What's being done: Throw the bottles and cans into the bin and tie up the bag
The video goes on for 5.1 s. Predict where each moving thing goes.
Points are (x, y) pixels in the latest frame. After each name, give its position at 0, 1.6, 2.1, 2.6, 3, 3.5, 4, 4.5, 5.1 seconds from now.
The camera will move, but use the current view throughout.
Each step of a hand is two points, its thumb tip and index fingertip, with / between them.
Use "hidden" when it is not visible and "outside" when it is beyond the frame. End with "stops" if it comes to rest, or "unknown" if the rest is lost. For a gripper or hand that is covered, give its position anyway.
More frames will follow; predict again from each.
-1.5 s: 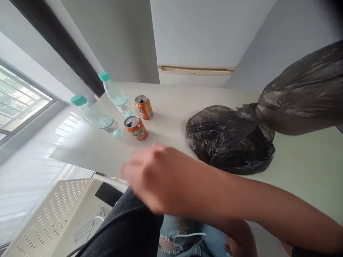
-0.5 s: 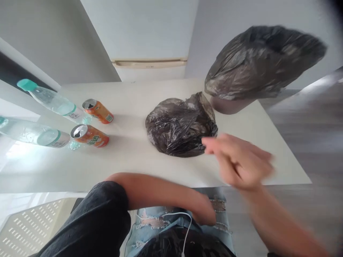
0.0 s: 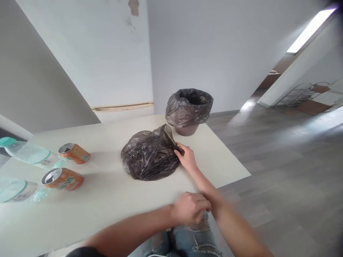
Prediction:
black plastic trash bag: (151, 154) (155, 189) (161, 177) (146, 167) (136, 163) (131, 167) (137, 168) stops
right hand: (176, 150)/(176, 146) (184, 145)/(180, 147) (180, 144)/(177, 144) (172, 140)/(170, 140) (164, 148)/(158, 140) (162, 156)/(154, 149) stops

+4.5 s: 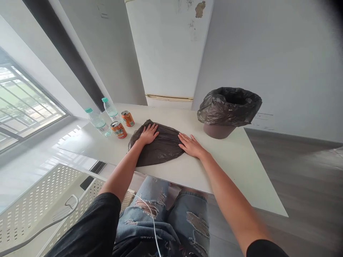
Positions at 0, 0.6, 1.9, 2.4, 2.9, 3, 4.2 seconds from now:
right hand: (179, 144)/(177, 135) (179, 144)/(177, 135) (186, 141)/(184, 142) (190, 138)/(200, 145) (187, 145)/(182, 143) (188, 145)/(183, 144) (193, 138)/(197, 130)

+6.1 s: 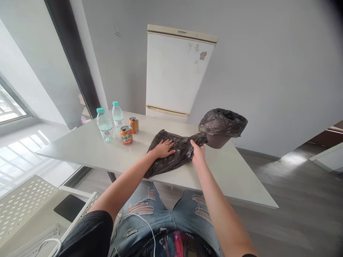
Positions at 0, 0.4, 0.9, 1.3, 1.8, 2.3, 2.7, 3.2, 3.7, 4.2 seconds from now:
black plastic trash bag: (175, 152) (186, 150) (182, 150) (181, 153) (184, 182) (189, 163) (196, 162) (192, 160) (194, 158) (194, 166)
left hand: (175, 151)/(176, 143) (173, 145)/(174, 139) (165, 140)/(168, 133) (166, 153)/(174, 153) (156, 185)/(174, 181) (173, 156)/(174, 154) (191, 162)/(195, 154) (189, 162)/(189, 153) (189, 182)/(190, 168) (181, 166)/(185, 168)
right hand: (194, 139)/(194, 138) (207, 135)/(206, 134) (164, 145)/(173, 135) (195, 168)/(191, 157) (196, 197)/(186, 183) (206, 166)/(208, 159) (204, 175)/(194, 169) (192, 167)/(194, 157) (194, 183)/(195, 167) (208, 173)/(202, 169)

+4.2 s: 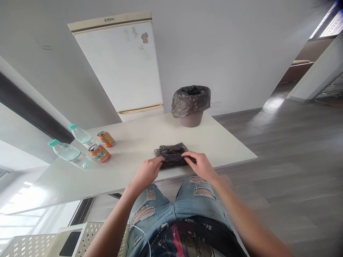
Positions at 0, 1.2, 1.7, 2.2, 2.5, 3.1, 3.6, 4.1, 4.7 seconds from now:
black plastic trash bag: (172, 156) (171, 155) (173, 155) (170, 156) (170, 156) (172, 158) (171, 164) (173, 158) (225, 140)
left hand: (161, 162)/(165, 161) (177, 159)/(179, 151) (172, 160)/(173, 149) (166, 159)/(163, 147) (156, 151)/(153, 146) (162, 162)/(159, 160) (169, 163)/(166, 152) (176, 162)/(171, 156) (166, 170)/(164, 168)
right hand: (185, 157)/(181, 156) (183, 151)/(175, 147) (177, 157)/(175, 149) (176, 158)/(175, 148) (184, 151)/(180, 146) (173, 156)/(174, 157) (172, 164)/(169, 150) (177, 151)/(177, 153) (226, 141)/(229, 141)

